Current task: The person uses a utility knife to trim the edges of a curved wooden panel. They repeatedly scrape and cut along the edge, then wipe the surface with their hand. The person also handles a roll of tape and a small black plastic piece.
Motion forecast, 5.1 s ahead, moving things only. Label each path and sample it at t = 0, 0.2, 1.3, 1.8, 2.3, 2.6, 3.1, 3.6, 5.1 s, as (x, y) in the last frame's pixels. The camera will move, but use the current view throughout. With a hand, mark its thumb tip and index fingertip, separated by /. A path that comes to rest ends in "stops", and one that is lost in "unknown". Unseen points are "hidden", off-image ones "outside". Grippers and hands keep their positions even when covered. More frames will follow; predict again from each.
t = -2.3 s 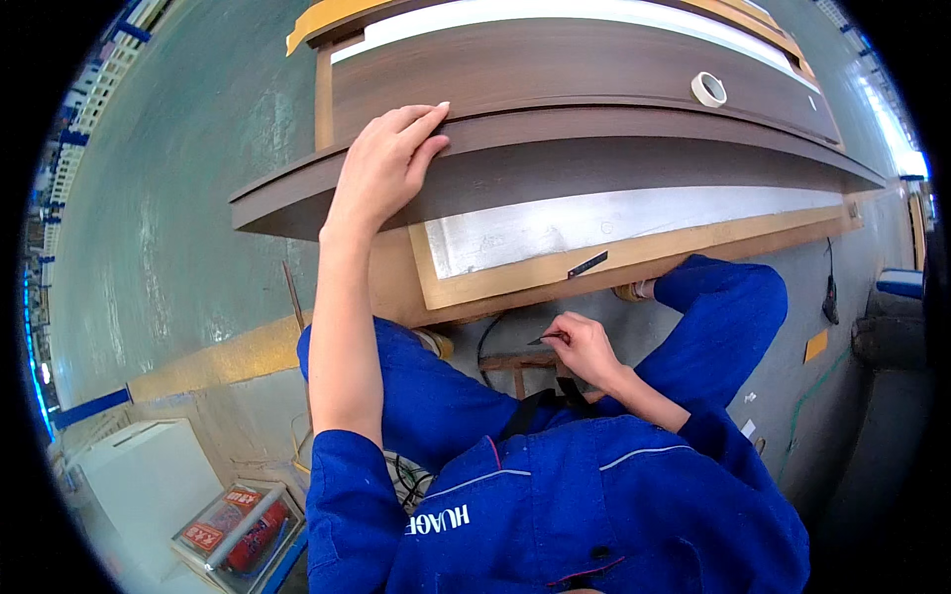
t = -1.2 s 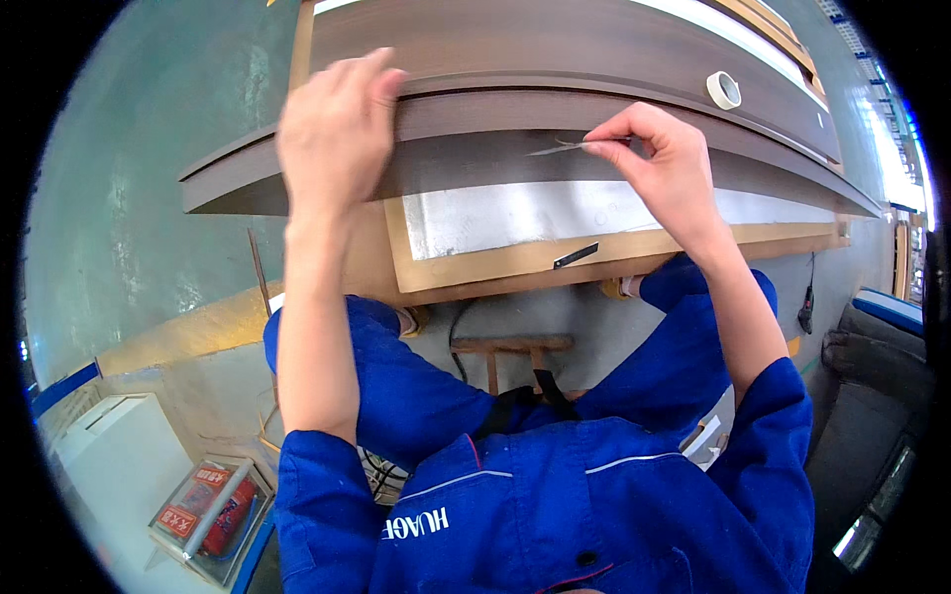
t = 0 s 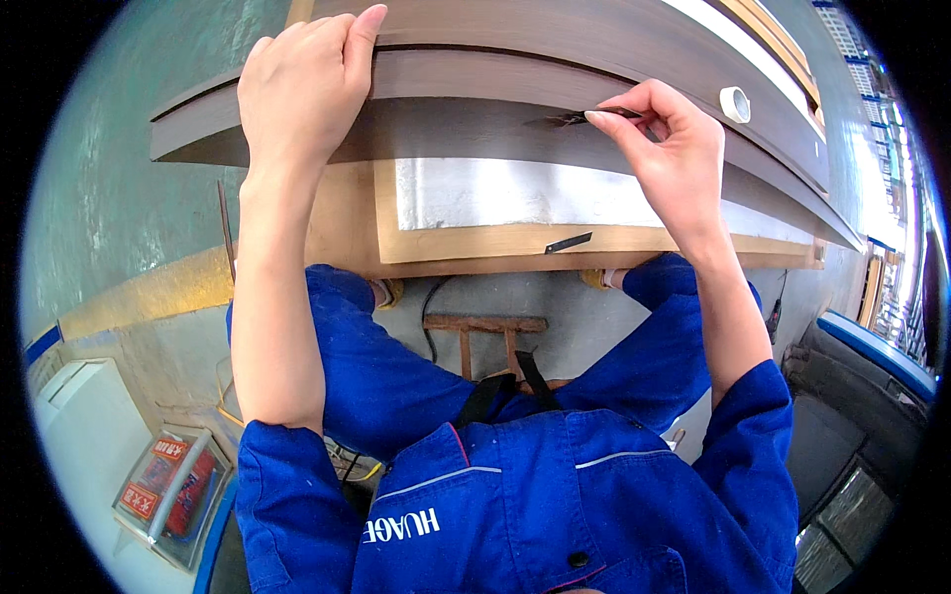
black utility knife blade: (585, 117) (564, 111) (550, 109) (559, 113) (565, 114) (560, 112) (546, 109) (558, 110) (535, 312)
left hand: (370, 18)/(335, 47) (381, 14)/(348, 41) (386, 11)/(354, 42) (383, 11)/(349, 46) (387, 10)/(354, 42) (381, 11)/(352, 40) (380, 13)/(353, 37) (373, 6)/(349, 52) (488, 81)/(509, 21)
right hand: (595, 115)/(604, 110) (573, 108)/(582, 102) (568, 105)/(577, 104) (578, 105)/(583, 103) (581, 104)/(590, 105) (578, 103)/(587, 102) (568, 101)/(575, 97) (578, 103)/(588, 99) (548, 317)/(550, 314)

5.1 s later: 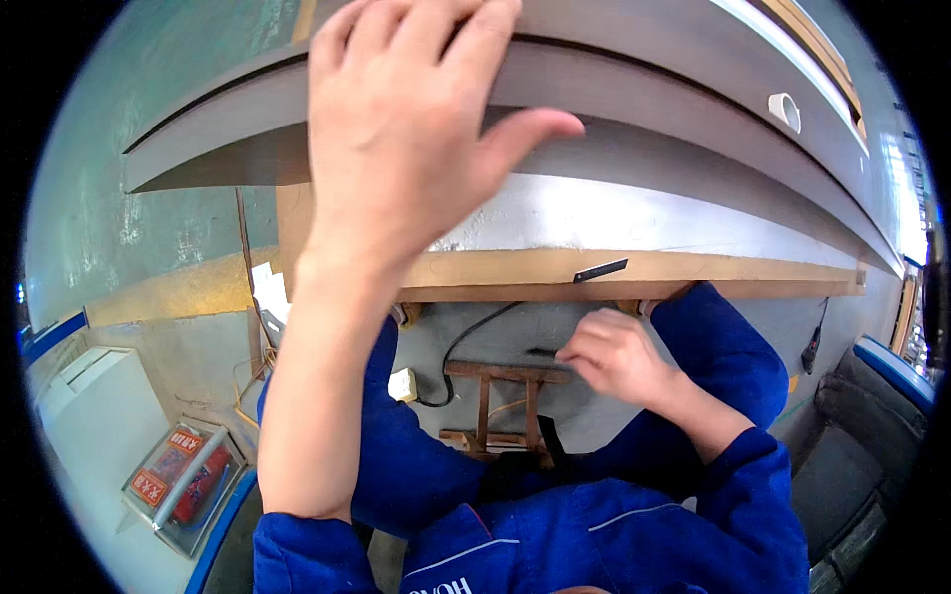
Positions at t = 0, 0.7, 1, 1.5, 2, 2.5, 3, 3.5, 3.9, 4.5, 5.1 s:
black utility knife blade: (554, 353) (534, 375) (534, 374) (531, 373) (530, 374) (531, 374) (531, 373) (530, 374) (528, 374) (534, 374) (534, 389)
left hand: (488, 81)/(504, 0) (511, 98)/(519, 92) (498, 104)/(492, 99) (482, 82)/(474, 73) (494, 97)/(493, 87) (499, 112)/(506, 91) (484, 102)/(490, 97) (479, 94)/(473, 91) (522, 118)/(493, 40) (555, 122)/(590, 34) (634, 127)/(672, 54)
right hand: (569, 359)/(571, 358) (551, 386)/(557, 381) (547, 385)/(552, 380) (544, 384)/(550, 381) (544, 384)/(548, 381) (543, 382)/(548, 381) (543, 380)/(548, 379) (544, 383)/(547, 381) (541, 383)/(547, 380) (550, 384)/(552, 381) (548, 410)/(548, 407)

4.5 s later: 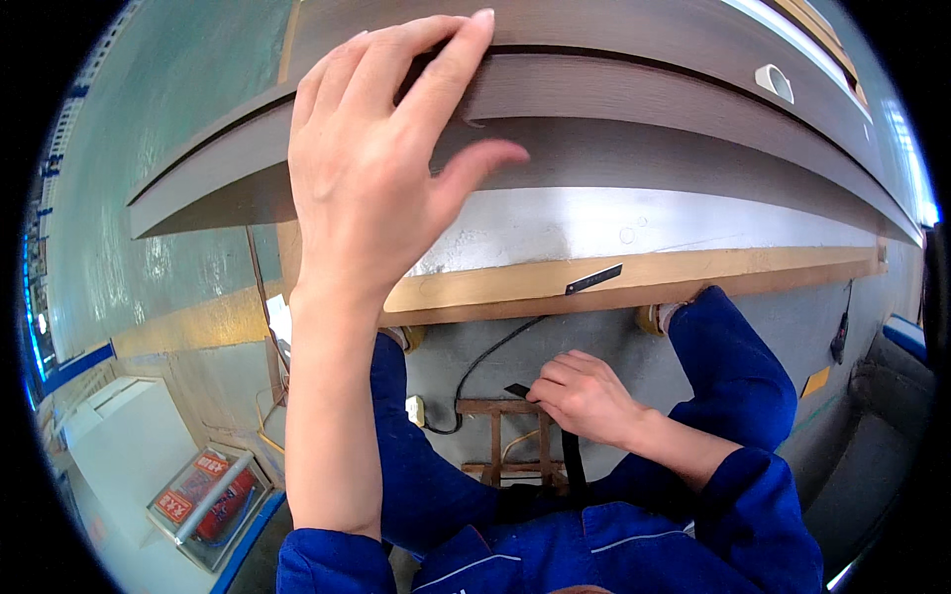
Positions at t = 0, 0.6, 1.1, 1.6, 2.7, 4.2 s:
black utility knife blade: (525, 392) (521, 407) hidden hidden (779, 173) (744, 150)
left hand: (480, 134)/(481, 37) (564, 121)/(582, 31) (651, 133)/(683, 50) (679, 120)/(716, 67) (725, 144)/(728, 70) (601, 19)/(517, 41)
right hand: (542, 402)/(543, 398) (538, 428)/(538, 425) (535, 433)/(539, 433) (538, 441)/(542, 435) (792, 175)/(795, 166) (758, 148)/(763, 145)

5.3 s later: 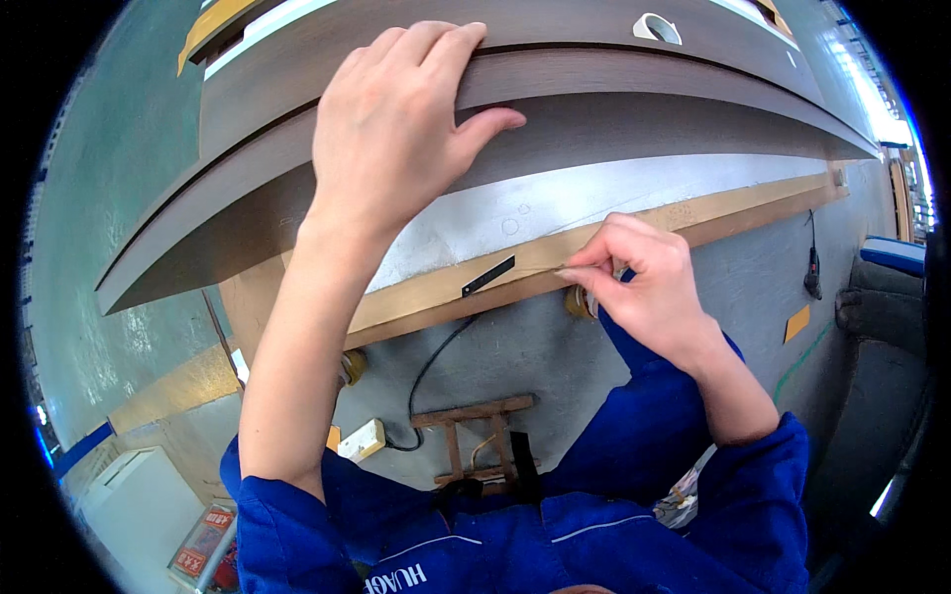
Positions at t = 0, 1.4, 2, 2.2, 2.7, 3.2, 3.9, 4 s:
black utility knife blade: (572, 269) (550, 189) (529, 108) (520, 110) (477, 117) (515, 114) (492, 117) (488, 119)
left hand: (499, 111)/(477, 35) (383, 107)/(386, 41) (292, 108)/(280, 115) stops
right hand: (576, 271)/(580, 266) (574, 188)/(575, 179) (547, 95)/(561, 93) (539, 98)/(549, 96) (495, 104)/(502, 99) (525, 99)/(537, 96) (508, 95)/(522, 92) (504, 96)/(519, 94)

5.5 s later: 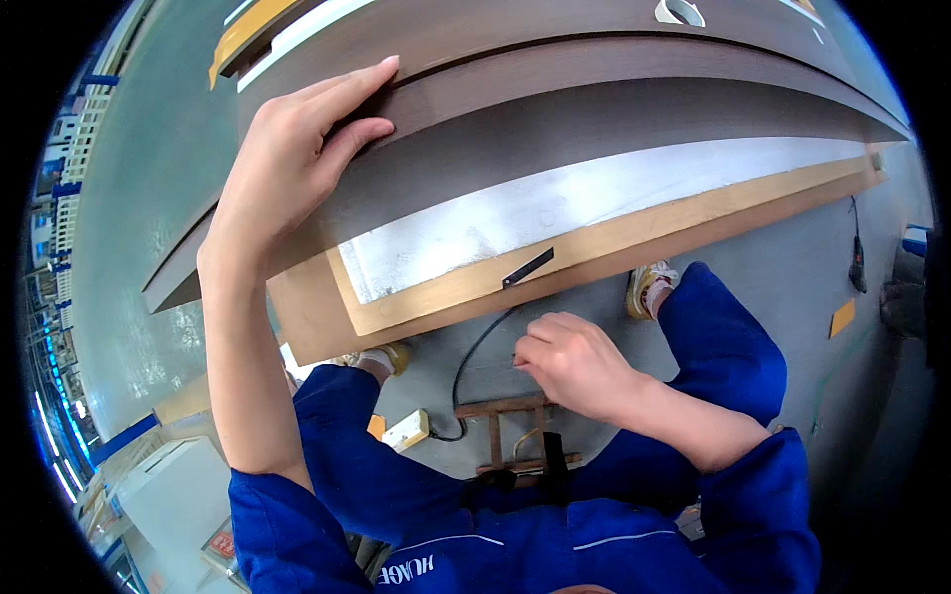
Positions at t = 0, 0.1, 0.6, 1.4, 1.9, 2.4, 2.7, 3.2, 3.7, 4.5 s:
left hand: (395, 154)/(393, 63) (371, 161)/(372, 66) (333, 179)/(336, 94) (441, 130)/(424, 40) (520, 103)/(516, 26) (566, 77)/(558, 12) (621, 76)/(619, 12) (686, 66)/(653, 12) (734, 57)/(713, 19) (710, 58)/(717, 21)
right hand: (530, 364)/(535, 363) (532, 358)/(535, 357) (524, 359)/(527, 360) (523, 359)/(519, 355) (536, 355)/(534, 352) (532, 358)/(532, 353) (529, 350)/(529, 347) (512, 351)/(512, 348) (506, 354)/(504, 348) (500, 358)/(499, 352)

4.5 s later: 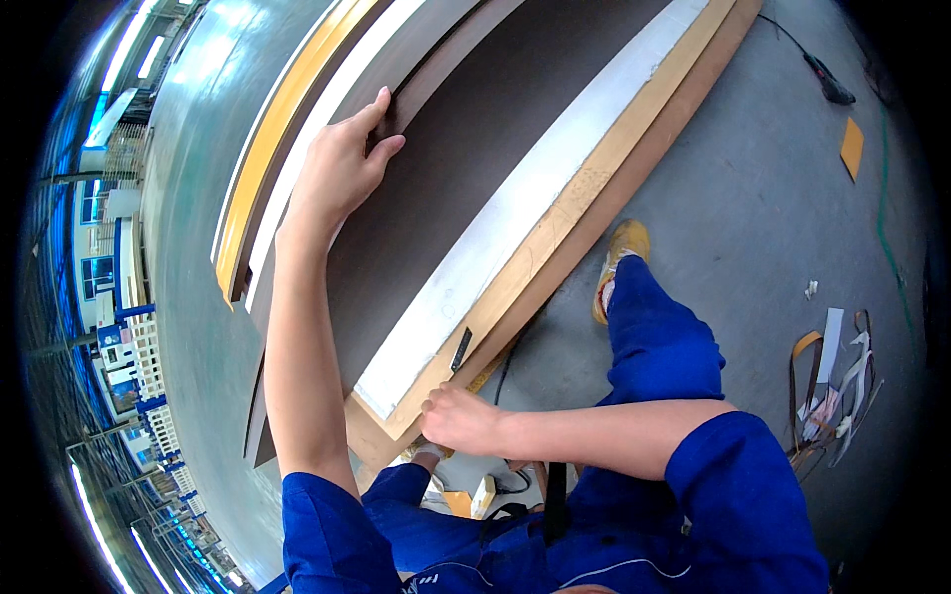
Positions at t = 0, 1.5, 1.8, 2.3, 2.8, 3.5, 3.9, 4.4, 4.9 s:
black utility knife blade: hidden (444, 112) (435, 125) (424, 137) (409, 243) (481, 450) (466, 478) (447, 482) (448, 468)
left hand: (398, 138)/(386, 95) (277, 302)/(283, 326) (275, 302)/(283, 326) (276, 300)/(283, 326) (287, 299)/(284, 296) (483, 459)/(475, 449) (464, 485)/(461, 477) (441, 493)/(442, 485) (434, 473)/(421, 464)
right hand: (442, 428)/(443, 423) (442, 97)/(444, 87) (430, 107)/(434, 97) (418, 123)/(420, 113) (415, 216)/(416, 208) (482, 453)/(482, 446) (468, 482)/(467, 475) (451, 482)/(450, 473) (463, 461)/(462, 457)

